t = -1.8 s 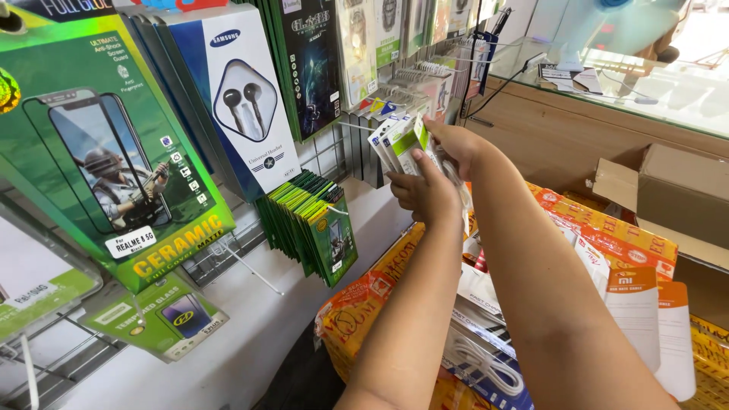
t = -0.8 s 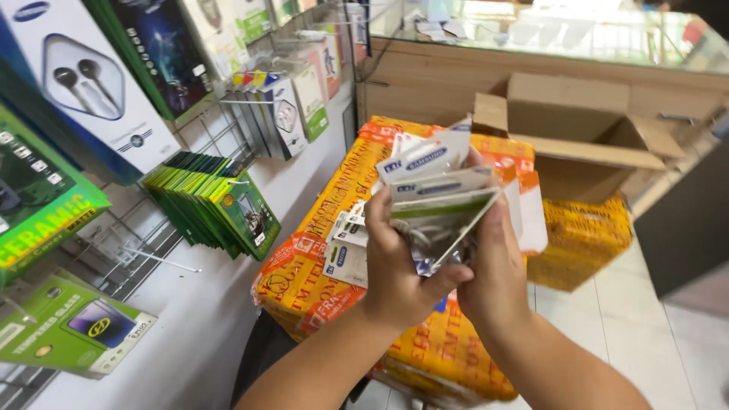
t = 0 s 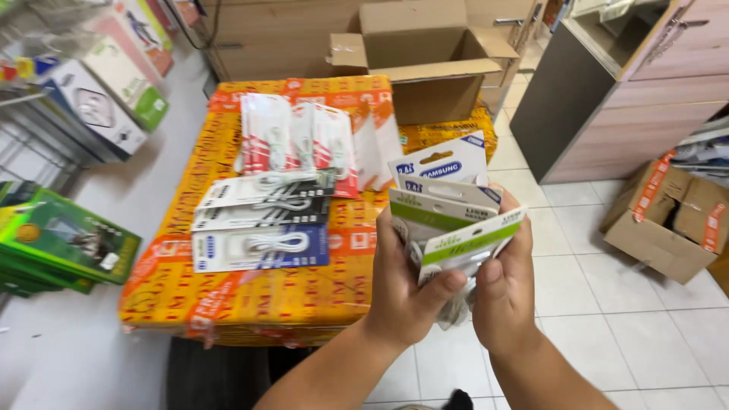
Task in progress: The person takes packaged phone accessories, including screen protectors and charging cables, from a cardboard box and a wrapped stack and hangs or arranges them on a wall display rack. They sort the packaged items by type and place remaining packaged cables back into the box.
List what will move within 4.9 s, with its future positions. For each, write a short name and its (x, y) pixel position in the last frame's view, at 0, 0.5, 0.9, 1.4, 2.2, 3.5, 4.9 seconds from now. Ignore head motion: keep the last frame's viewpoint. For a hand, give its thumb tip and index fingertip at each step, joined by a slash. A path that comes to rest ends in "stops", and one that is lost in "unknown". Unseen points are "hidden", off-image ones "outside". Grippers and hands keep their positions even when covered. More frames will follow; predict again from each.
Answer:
bunch of green and blue-white cable packs: (453, 224) (594, 143) (592, 83) (515, 0) (403, 8) (367, 58) hidden
bunch of black and blue cable packs: (262, 221) (262, 221) (262, 221) (262, 221) hidden hidden (223, 233)
left hand: (458, 284)/(422, 213) (614, 162)/(557, 129) (604, 93)/(553, 75) (520, 5)/(488, 4) (380, 2)/(380, 10) (353, 50)/(352, 49) (162, 234)/(135, 280)
right hand: (494, 264)/(492, 192) (632, 158)/(604, 123) (631, 98)/(603, 71) (539, 3)/outside (409, 16)/outside (365, 96)/(368, 101) (250, 158)/(234, 154)

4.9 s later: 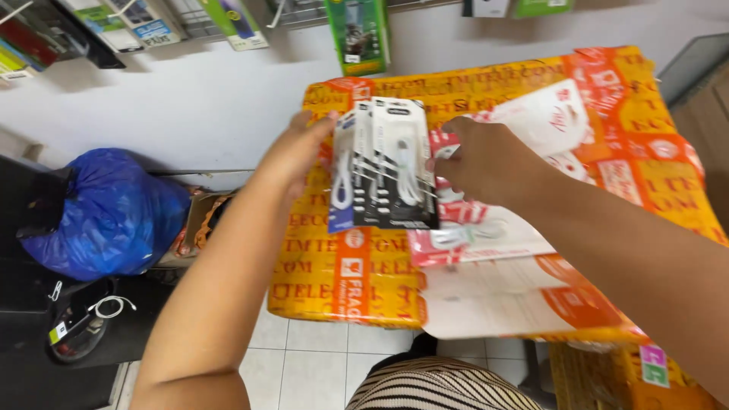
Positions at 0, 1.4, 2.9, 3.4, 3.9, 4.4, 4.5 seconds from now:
bunch of black and blue cable packs: (384, 165) (364, 167) outside outside outside (711, 335) (704, 337)
left hand: (334, 116)/(315, 113) (310, 129)/(350, 137) outside outside outside outside outside
right hand: (430, 167)/(449, 147) (333, 142)/(407, 110) outside outside outside outside outside

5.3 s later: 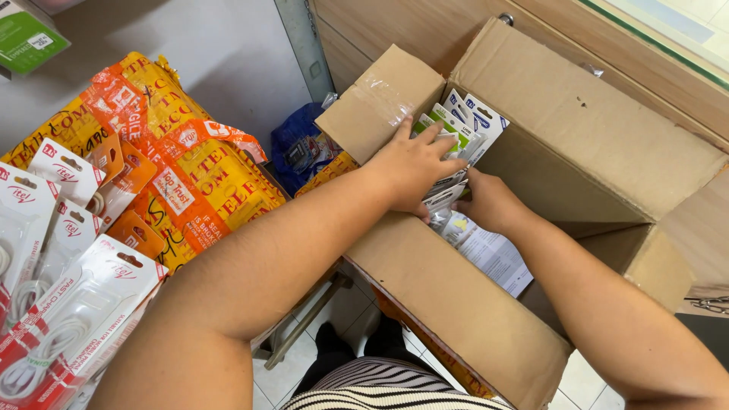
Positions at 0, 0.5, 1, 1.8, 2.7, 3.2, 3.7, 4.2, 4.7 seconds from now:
bunch of green and blue-white cable packs: (464, 132) (453, 147) (470, 136) (464, 145) (438, 168) stops
bunch of black and blue cable packs: (447, 196) (454, 211) (488, 191) (482, 190) hidden hidden hidden hidden hidden
larger bunch of red and orange cable packs: (74, 319) (74, 319) (74, 319) (74, 319) (74, 319) (121, 332) (124, 315) stops
left hand: (420, 220)/(468, 160) (417, 172)/(418, 161) (448, 147)/(451, 143) (451, 138)/(457, 133) (28, 320)/(5, 282) outside/(58, 350) (88, 387)/(36, 292) (75, 389)/(31, 270) (36, 308)/outside
right hand: (454, 207)/(458, 178) (463, 209)/(474, 191) (515, 169)/(524, 152) (498, 173)/(513, 140) (214, 348)/(161, 253) (186, 361)/(131, 326) outside/(172, 357) (177, 392)/(204, 361) (159, 356)/(188, 253)

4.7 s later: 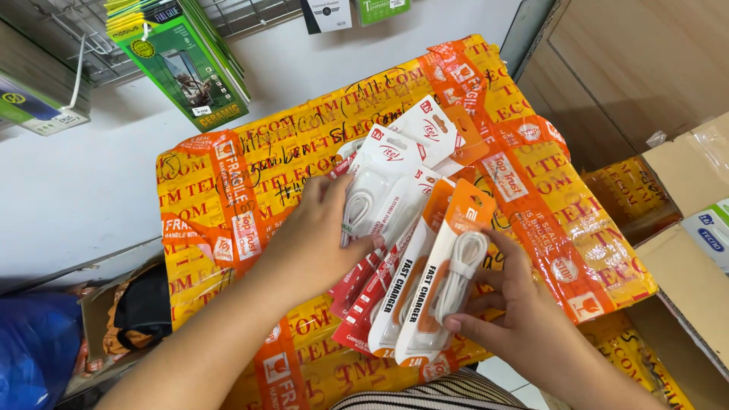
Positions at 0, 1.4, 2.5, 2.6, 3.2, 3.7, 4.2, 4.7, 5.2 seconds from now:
larger bunch of red and orange cable packs: (419, 271) (439, 284) outside outside outside outside outside stops
smaller bunch of red and orange cable packs: (419, 139) (419, 139) (419, 139) (419, 139) (419, 139) (419, 139) (419, 139) (414, 174) (420, 183)
left hand: (373, 235)/(346, 167) (429, 326)/(429, 262) outside outside outside outside (706, 183)/outside (421, 188)/(381, 115) (438, 204)/(402, 114)
right hand: (452, 320)/(481, 230) (481, 332)/(435, 275) outside outside outside outside outside (498, 265)/(498, 196) (446, 210)/(481, 141)

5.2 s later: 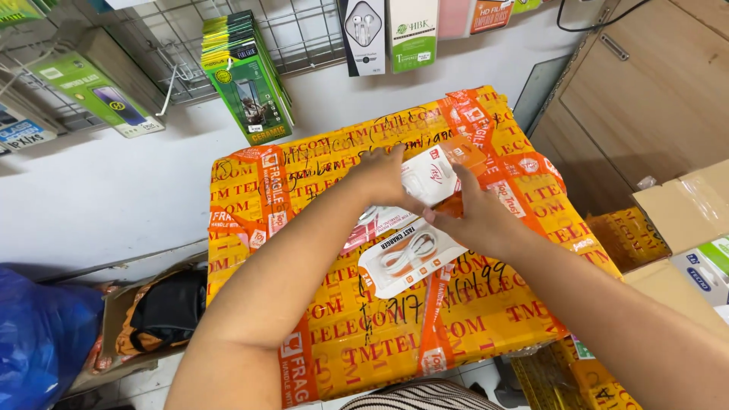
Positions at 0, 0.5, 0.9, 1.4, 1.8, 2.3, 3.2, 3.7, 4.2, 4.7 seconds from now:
smaller bunch of red and orange cable packs: (410, 199) (403, 203) (396, 207) (365, 199) (402, 227) (469, 209) outside outside outside outside
left hand: (424, 220)/(401, 143) (428, 208)/(400, 171) (427, 189)/(401, 157) (382, 186)/(362, 138) (392, 246)/(415, 189) (464, 225)/(481, 161) outside outside outside outside
right hand: (427, 220)/(462, 166) (418, 212)/(451, 152) (414, 256)/(428, 158) (433, 277)/(410, 204) (441, 254)/(426, 224) (494, 212)/(516, 159) outside outside outside outside

